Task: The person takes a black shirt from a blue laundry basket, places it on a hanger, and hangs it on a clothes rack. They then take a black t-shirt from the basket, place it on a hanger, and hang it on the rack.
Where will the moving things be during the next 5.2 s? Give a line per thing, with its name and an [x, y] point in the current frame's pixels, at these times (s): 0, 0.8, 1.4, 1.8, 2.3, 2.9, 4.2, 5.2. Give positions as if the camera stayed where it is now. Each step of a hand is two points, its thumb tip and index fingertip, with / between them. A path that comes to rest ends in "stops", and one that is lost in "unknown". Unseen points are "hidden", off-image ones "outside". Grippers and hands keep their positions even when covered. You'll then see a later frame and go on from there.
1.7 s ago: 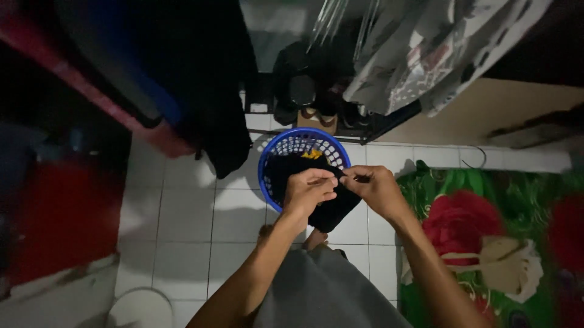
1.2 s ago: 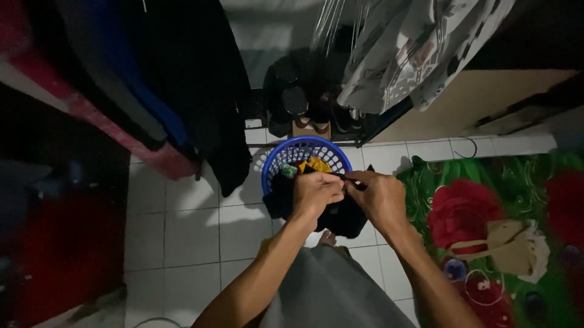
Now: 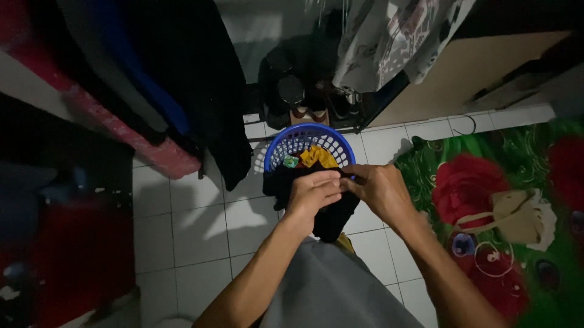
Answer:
black collared shirt: [327, 211] [318, 197] [319, 200] [335, 199] [337, 195] [316, 196] [337, 175] [394, 154]
left hand: [340, 183]/[338, 174] [337, 180]/[336, 170] [338, 172]/[344, 159] [357, 159]/[355, 151] [363, 153]/[366, 146] [360, 155]/[363, 151] [344, 126]/[336, 119] [387, 131]/[387, 118]
right hand: [346, 179]/[341, 170] [340, 175]/[342, 168] [346, 165]/[341, 161] [358, 157]/[354, 148] [369, 156]/[372, 146] [370, 148]/[373, 146] [352, 132]/[352, 129] [404, 121]/[392, 108]

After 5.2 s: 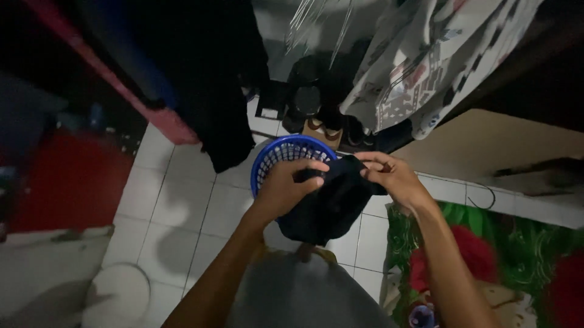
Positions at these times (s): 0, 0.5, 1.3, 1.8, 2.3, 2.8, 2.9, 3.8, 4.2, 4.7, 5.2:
black collared shirt: [330, 202] [325, 205] [311, 192] [295, 191] [281, 193] [272, 195] [271, 195] [271, 197] [266, 194] [267, 192] [275, 192]
left hand: [320, 178]/[328, 165] [300, 168]/[305, 159] [324, 195]/[328, 187] [313, 198]/[316, 193] [301, 207]/[306, 204] [287, 203]/[291, 198] [288, 205]/[291, 200] [286, 210]/[291, 204] [283, 212]/[291, 206] [288, 211]/[297, 200] [289, 209]/[295, 207]
right hand: [358, 173]/[355, 156] [358, 198]/[357, 199] [335, 195]/[334, 186] [318, 200]/[320, 191] [310, 199]/[319, 188] [294, 204]/[300, 195] [292, 207]/[301, 198] [295, 210]/[302, 204] [287, 219]/[292, 207] [293, 214]/[298, 205] [305, 209]/[309, 207]

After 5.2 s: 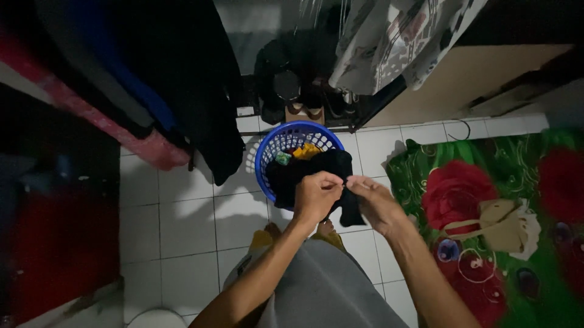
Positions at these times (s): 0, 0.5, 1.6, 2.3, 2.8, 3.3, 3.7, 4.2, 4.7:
black collared shirt: [315, 177] [314, 175] [325, 171] [334, 169] [334, 169] [328, 170] [326, 176] [324, 181] [330, 168]
left hand: [339, 187]/[343, 183] [342, 194]/[349, 193] [356, 180]/[359, 175] [366, 178]/[368, 174] [367, 176]/[367, 172] [363, 174]/[367, 165] [371, 173]/[372, 170] [368, 164]/[368, 161] [308, 143]/[326, 129]
right hand: [348, 183]/[348, 181] [347, 199]/[341, 200] [361, 182]/[358, 182] [371, 183]/[369, 179] [375, 183]/[374, 175] [375, 176]/[367, 172] [376, 176]/[373, 170] [372, 165]/[373, 160] [366, 141]/[359, 142]

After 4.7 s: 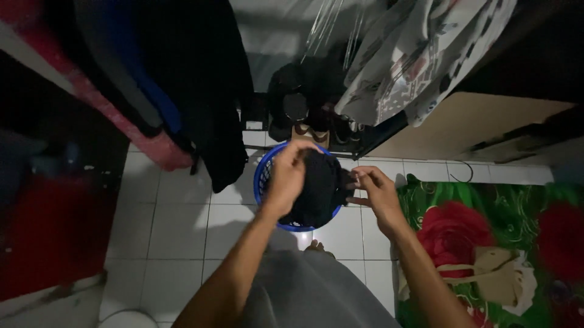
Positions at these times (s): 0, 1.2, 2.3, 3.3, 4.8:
black collared shirt: [318, 190] [316, 192] [310, 190] [234, 128] [257, 174]
wire hanger: hidden hidden hidden [152, 64] [256, 96]
left hand: [300, 163]/[319, 152] [308, 189]/[295, 184] [325, 151]/[325, 157] [110, 37]/[129, 53] [183, 124]/[198, 133]
right hand: [358, 169]/[351, 169] [349, 231]/[346, 216] [334, 174]/[333, 157] [321, 63]/[331, 52] [282, 82]/[292, 107]

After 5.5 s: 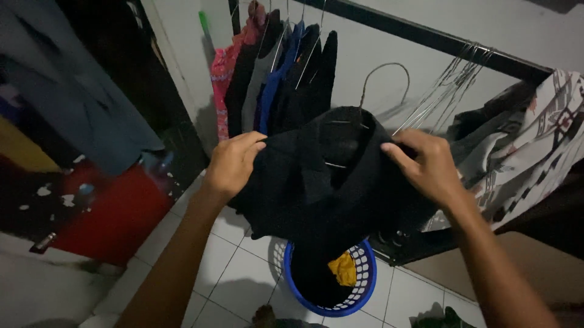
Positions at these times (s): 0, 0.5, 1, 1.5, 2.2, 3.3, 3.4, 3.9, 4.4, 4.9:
black collared shirt: [328, 187] [340, 200] [337, 190] [336, 199] [328, 203] [268, 248] [280, 226] [272, 203] [271, 194] [293, 207]
wire hanger: [356, 123] [340, 143] [350, 122] [342, 133] [326, 143] hidden hidden hidden [274, 124] [289, 149]
left hand: [264, 142]/[272, 137] [332, 149]/[331, 143] [299, 136]/[288, 129] [295, 162]/[291, 156] [338, 143]/[332, 138] [321, 174]/[318, 174] [304, 166]/[308, 168] [268, 122]/[270, 127] [267, 127]/[274, 124] [287, 138]/[289, 155]
right hand: [383, 150]/[389, 141] [371, 158]/[379, 166] [395, 151]/[402, 170] [380, 162]/[381, 182] [378, 165]/[386, 176] [349, 165]/[347, 158] [362, 162]/[359, 154] [376, 156]/[369, 150] [369, 160]/[360, 153] [369, 161]/[361, 155]

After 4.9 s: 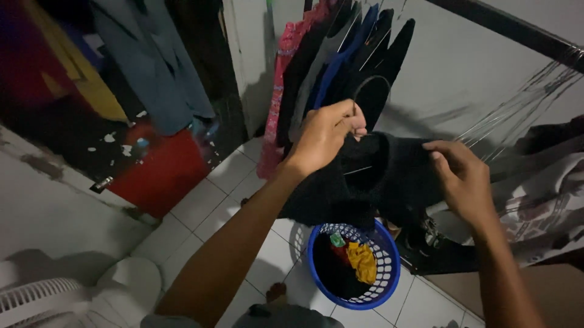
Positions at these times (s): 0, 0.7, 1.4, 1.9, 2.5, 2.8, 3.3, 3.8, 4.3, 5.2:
black collared shirt: [351, 187] [336, 173] [336, 172] [345, 171] [359, 167] [367, 169] [363, 177] [333, 167] [363, 144] [383, 107]
wire hanger: [358, 128] [348, 118] [346, 116] [353, 121] [368, 109] [382, 103] [378, 122] [353, 101] [363, 95] outside
left hand: [358, 117]/[357, 134] [342, 125]/[343, 131] [353, 115]/[349, 128] [353, 121]/[352, 131] [369, 111]/[372, 121] [382, 107]/[383, 115] [376, 118]/[382, 128] [349, 109]/[354, 116] [364, 106]/[371, 103] [438, 4]/[432, 5]

